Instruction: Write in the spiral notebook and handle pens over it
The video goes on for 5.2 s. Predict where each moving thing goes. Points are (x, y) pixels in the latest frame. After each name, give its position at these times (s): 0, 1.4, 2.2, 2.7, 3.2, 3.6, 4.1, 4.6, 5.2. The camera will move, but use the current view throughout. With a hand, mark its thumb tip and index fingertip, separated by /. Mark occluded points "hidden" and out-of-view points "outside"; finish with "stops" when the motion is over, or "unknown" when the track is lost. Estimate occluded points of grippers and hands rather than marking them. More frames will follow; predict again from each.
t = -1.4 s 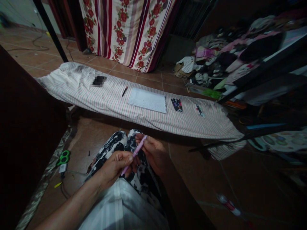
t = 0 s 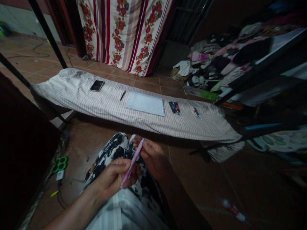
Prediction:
pink pen: (133, 162) (131, 156) (125, 155) (127, 150) (127, 154) (128, 154) (129, 160) (128, 160) (128, 155)
left hand: (133, 164)/(137, 171) (132, 160)/(137, 160) (128, 156)/(131, 164) (130, 155)/(131, 154) (130, 155)/(134, 161) (131, 157)/(133, 160) (132, 160)/(136, 169) (131, 158)/(134, 169) (130, 155)/(134, 165)
right hand: (143, 140)/(137, 138) (136, 145)/(128, 143) (126, 146)/(124, 151) (127, 145)/(129, 147) (131, 143)/(127, 145) (127, 148)/(129, 148) (140, 139)/(136, 137) (140, 138)/(136, 138) (139, 138)/(134, 136)

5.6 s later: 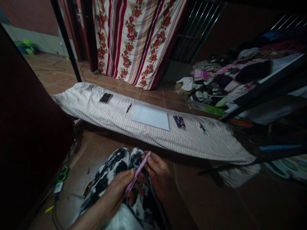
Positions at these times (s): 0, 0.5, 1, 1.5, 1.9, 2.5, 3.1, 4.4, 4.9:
pink pen: (138, 172) (140, 169) (140, 168) (140, 169) (140, 171) (139, 173) (140, 177) (132, 159) (136, 168)
left hand: (137, 170)/(145, 179) (141, 174)/(143, 181) (140, 172)/(143, 181) (142, 173)/(142, 183) (142, 175)/(143, 185) (141, 177)/(142, 186) (142, 180)/(144, 190) (133, 166)/(138, 163) (141, 183)/(145, 175)
right hand: (148, 155)/(145, 153) (148, 153)/(142, 151) (144, 156)/(139, 156) (148, 155)/(139, 156) (144, 158)/(142, 160) (148, 154)/(145, 155) (153, 153)/(149, 153) (136, 181)/(136, 159) (137, 195)/(139, 173)

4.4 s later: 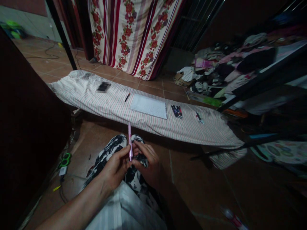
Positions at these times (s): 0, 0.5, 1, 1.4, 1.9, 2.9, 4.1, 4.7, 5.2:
pink pen: (130, 142) (133, 148) (130, 149) (127, 152) (132, 151) (140, 143) (135, 148) (134, 155) (133, 156)
left hand: (131, 147)/(136, 145) (138, 159)/(141, 154) (139, 161)/(140, 153) (131, 151)/(135, 151) (132, 148)/(135, 147) (139, 141)/(140, 144) (136, 141)/(140, 142) (138, 151)/(143, 151) (139, 151)/(142, 154)
right hand: (134, 160)/(134, 141) (134, 170)/(136, 151) (140, 168)/(137, 154) (141, 168)/(136, 156) (145, 167)/(140, 156) (153, 152)/(142, 142) (148, 156)/(141, 147) (146, 137)/(138, 133) (143, 136)/(137, 137)

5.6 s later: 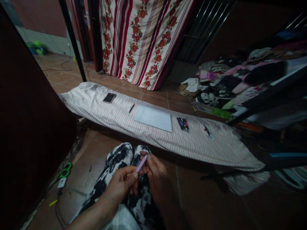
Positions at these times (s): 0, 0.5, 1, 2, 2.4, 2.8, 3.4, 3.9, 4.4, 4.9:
pink pen: (136, 172) (134, 182) (133, 186) (121, 195) (130, 180) (137, 166) (138, 158) (139, 155) stops
left hand: (144, 171)/(145, 175) (141, 180)/(144, 183) (142, 184)/(143, 187) (131, 194)/(135, 194) (135, 178)/(140, 183) (141, 161)/(145, 171) (144, 156)/(146, 163) (145, 154)/(147, 154) (145, 154)/(147, 156) (144, 155)/(145, 153)
right hand: (148, 155)/(140, 153) (146, 163)/(144, 164) (146, 167)/(143, 167) (134, 173)/(134, 174) (141, 161)/(138, 164) (147, 151)/(142, 157) (147, 145)/(143, 145) (150, 140)/(147, 140) stops

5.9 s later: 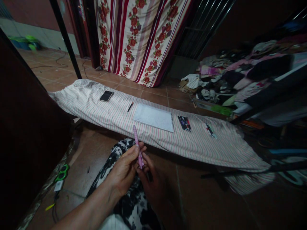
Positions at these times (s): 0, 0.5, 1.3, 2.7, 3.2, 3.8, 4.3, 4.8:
pink pen: (138, 148) (136, 153) (139, 155) (143, 155) (143, 156) (143, 156) (145, 156) (146, 156)
left hand: (139, 149)/(142, 145) (135, 148)/(138, 147) (140, 155)/(142, 153) (145, 152)/(146, 148) (143, 152)/(145, 148) (141, 150)/(143, 149) stops
right hand: (139, 169)/(141, 153) (136, 173)/(136, 157) (141, 179)/(139, 168) (155, 167)/(152, 162) (156, 165)/(153, 157) (158, 164)/(152, 159) (157, 165)/(153, 157) (159, 166)/(154, 155)

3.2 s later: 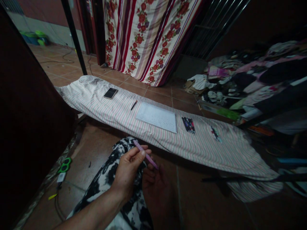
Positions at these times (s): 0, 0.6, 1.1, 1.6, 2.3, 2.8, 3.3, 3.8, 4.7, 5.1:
pink pen: (146, 155) (146, 154) (147, 155) (148, 155) (149, 159) (147, 157) (154, 157) (154, 155) (159, 166) (155, 165)
left hand: (146, 150)/(147, 147) (143, 149)/(145, 148) (142, 150)/(145, 148) (141, 150)/(143, 149) (140, 151)/(143, 152) (140, 148)/(143, 152) (147, 149)/(149, 152) (145, 148)/(150, 149) (149, 159)/(152, 157) (148, 161)/(152, 159)
right hand: (158, 164)/(155, 156) (160, 163)/(154, 159) (159, 164)/(155, 157) (161, 166)/(157, 155) (166, 168)/(157, 158) unknown

